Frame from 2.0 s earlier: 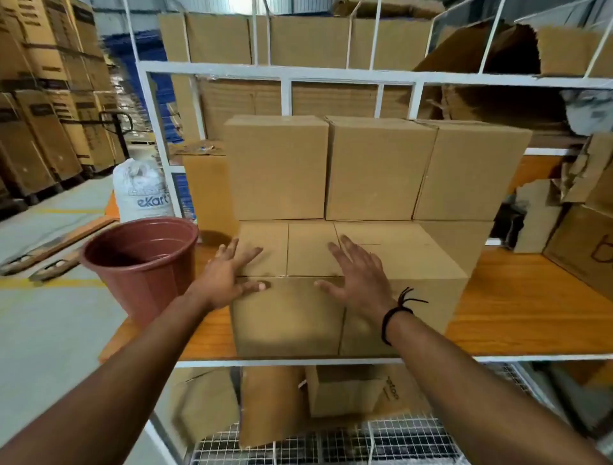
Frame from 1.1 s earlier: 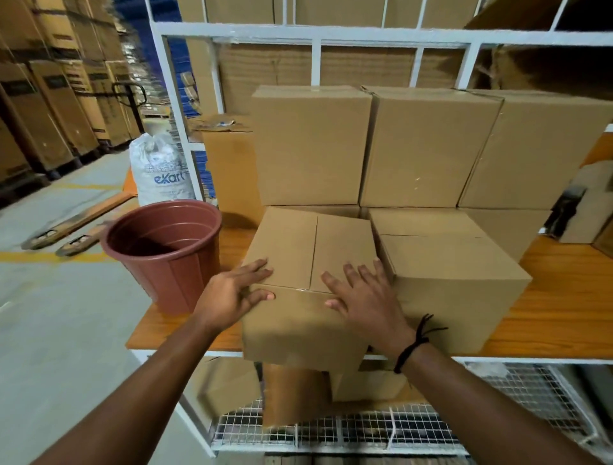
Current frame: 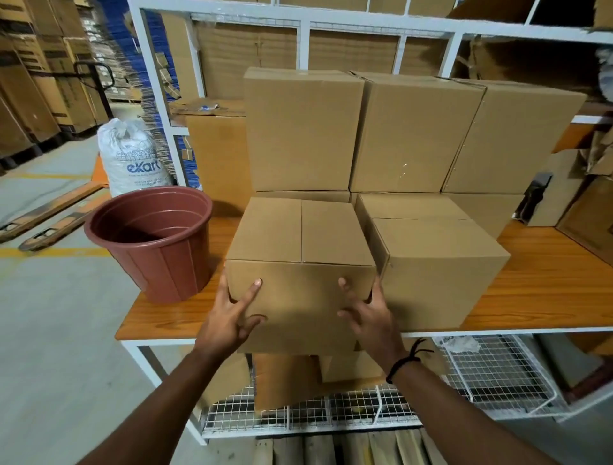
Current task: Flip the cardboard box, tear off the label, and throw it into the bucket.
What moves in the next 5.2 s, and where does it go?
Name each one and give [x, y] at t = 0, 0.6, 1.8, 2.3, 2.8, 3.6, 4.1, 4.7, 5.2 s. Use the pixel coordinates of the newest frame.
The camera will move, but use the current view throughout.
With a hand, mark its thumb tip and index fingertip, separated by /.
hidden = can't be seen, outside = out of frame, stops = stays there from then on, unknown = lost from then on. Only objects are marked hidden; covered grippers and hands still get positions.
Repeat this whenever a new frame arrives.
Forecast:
plain brown cardboard box: [301, 273] [315, 280] [300, 270] [294, 272] [294, 275] [298, 271] [298, 265] [298, 257] [290, 277]
left hand: [266, 314]/[259, 275] [274, 284]/[264, 243] [266, 266]/[263, 231] [256, 244]/[252, 228] [260, 324]/[250, 274] [248, 270]/[250, 211] [260, 261]/[249, 209] [258, 267]/[248, 223] [255, 247]/[250, 219]
right hand: [340, 313]/[341, 274] [353, 300]/[357, 252] [338, 244]/[343, 222] [328, 230]/[333, 225] [335, 317]/[338, 274] [348, 266]/[347, 212] [346, 252]/[343, 200] [325, 263]/[341, 219] [318, 245]/[330, 219]

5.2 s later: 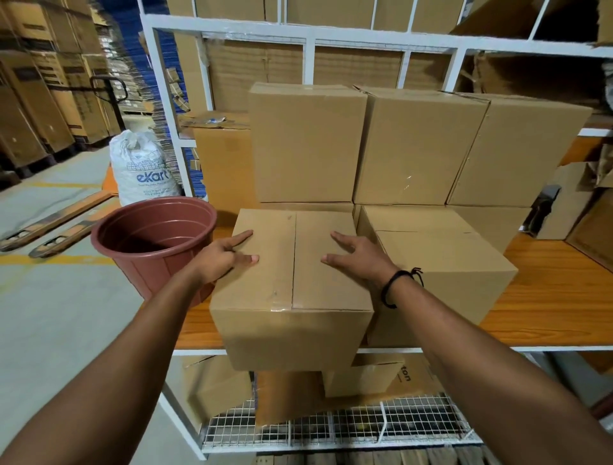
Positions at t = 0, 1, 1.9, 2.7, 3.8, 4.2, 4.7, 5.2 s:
left hand: [258, 258]/[253, 230] [253, 313]/[236, 267] [257, 288]/[246, 236] [256, 250]/[251, 224] [251, 306]/[246, 267] [265, 295]/[255, 245] [292, 293]/[275, 227] [253, 333]/[232, 296]
right hand: [321, 257]/[333, 231] [336, 323]/[347, 279] [342, 245]/[351, 203] [333, 251]/[343, 222] [314, 320]/[321, 268] [321, 308]/[334, 267] [274, 293]/[283, 230] [270, 289]/[263, 242]

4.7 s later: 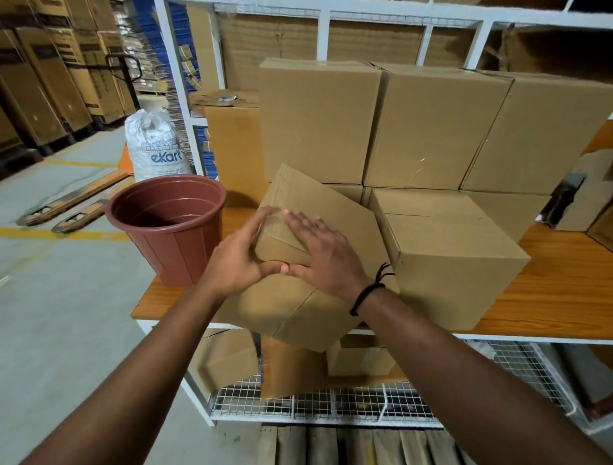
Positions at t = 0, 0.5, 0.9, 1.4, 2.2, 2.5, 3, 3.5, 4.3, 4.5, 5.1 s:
plain brown cardboard box: [302, 264] [301, 263] [288, 258] [297, 267] stops
left hand: [295, 270]/[281, 204] [258, 307]/[239, 272] [255, 279]/[237, 235] [258, 275]/[247, 236] [273, 256]/[268, 236] [285, 250]/[284, 226] [285, 251]/[283, 228] [284, 251]/[283, 227] [286, 257]/[282, 232] stops
right hand: [279, 269]/[289, 208] [275, 265]/[269, 219] [312, 270]/[315, 217] [328, 277]/[344, 231] [347, 247]/[346, 232] [329, 232]/[320, 222] [333, 233]/[316, 224] [333, 232]/[315, 227] [350, 220]/[339, 231] stops

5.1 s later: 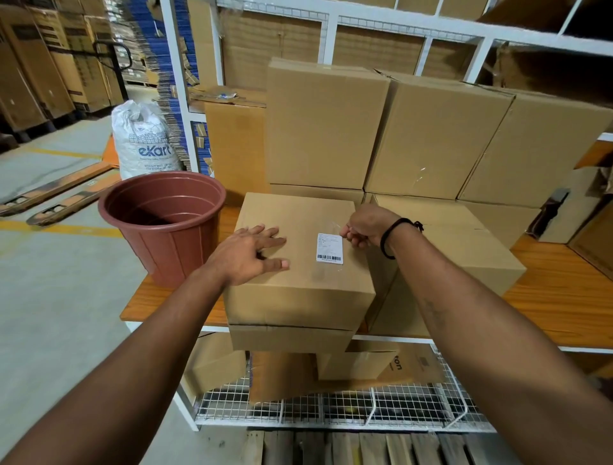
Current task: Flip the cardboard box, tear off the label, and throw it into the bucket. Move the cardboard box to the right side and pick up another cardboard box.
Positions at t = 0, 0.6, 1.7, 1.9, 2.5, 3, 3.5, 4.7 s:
white barcode label with tape: [329, 248] [330, 248] [330, 213] [317, 198] [254, 173] [178, 183] hidden hidden
left hand: [289, 264]/[286, 237] [292, 264]/[286, 236] [314, 207]/[310, 213] [300, 201]/[298, 204] [244, 188]/[247, 185] [175, 240]/[178, 230] [175, 241]/[183, 231] [261, 232]/[261, 221]
right hand: [359, 226]/[344, 238] [330, 239]/[346, 235] [320, 215]/[327, 201] [327, 204]/[327, 185] [257, 182]/[261, 176] [191, 186]/[196, 182] [188, 197]/[197, 200] [327, 226]/[334, 213]

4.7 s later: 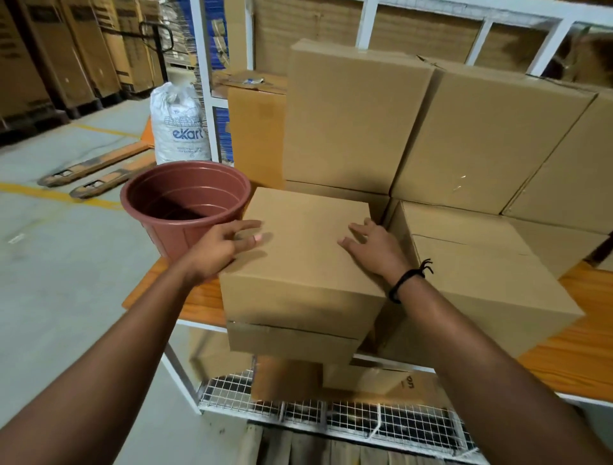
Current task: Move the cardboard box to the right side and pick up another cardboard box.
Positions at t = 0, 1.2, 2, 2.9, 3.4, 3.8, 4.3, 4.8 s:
plain brown cardboard box: [302, 273] [306, 287] [304, 300] [313, 343] outside outside outside outside
left hand: [263, 237]/[267, 224] [257, 290]/[250, 241] [266, 249]/[271, 223] [269, 323]/[278, 270] outside/[444, 431] outside outside outside
right hand: [340, 236]/[351, 221] [357, 273]/[373, 224] [342, 266]/[354, 243] [342, 329]/[369, 285] outside outside outside outside

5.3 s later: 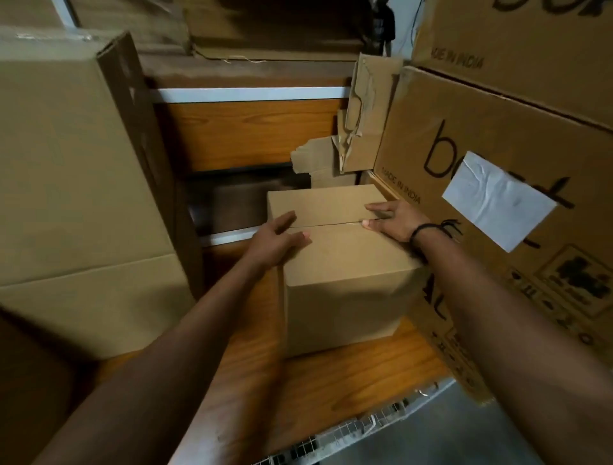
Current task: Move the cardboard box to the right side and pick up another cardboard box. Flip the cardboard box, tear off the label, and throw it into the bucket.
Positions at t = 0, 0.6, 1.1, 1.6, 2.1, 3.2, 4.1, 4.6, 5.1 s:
plain brown cardboard box: [345, 268] [340, 248] stops
plain brown cardboard box: [29, 393] [29, 393] [29, 393] [29, 393] outside outside outside [4, 434] [9, 435]
left hand: [309, 235]/[295, 212] [315, 221]/[298, 201] [234, 277]/[219, 245] outside outside outside unknown
right hand: [361, 220]/[365, 204] [357, 201]/[358, 191] [260, 244]/[264, 214] outside outside outside outside outside outside

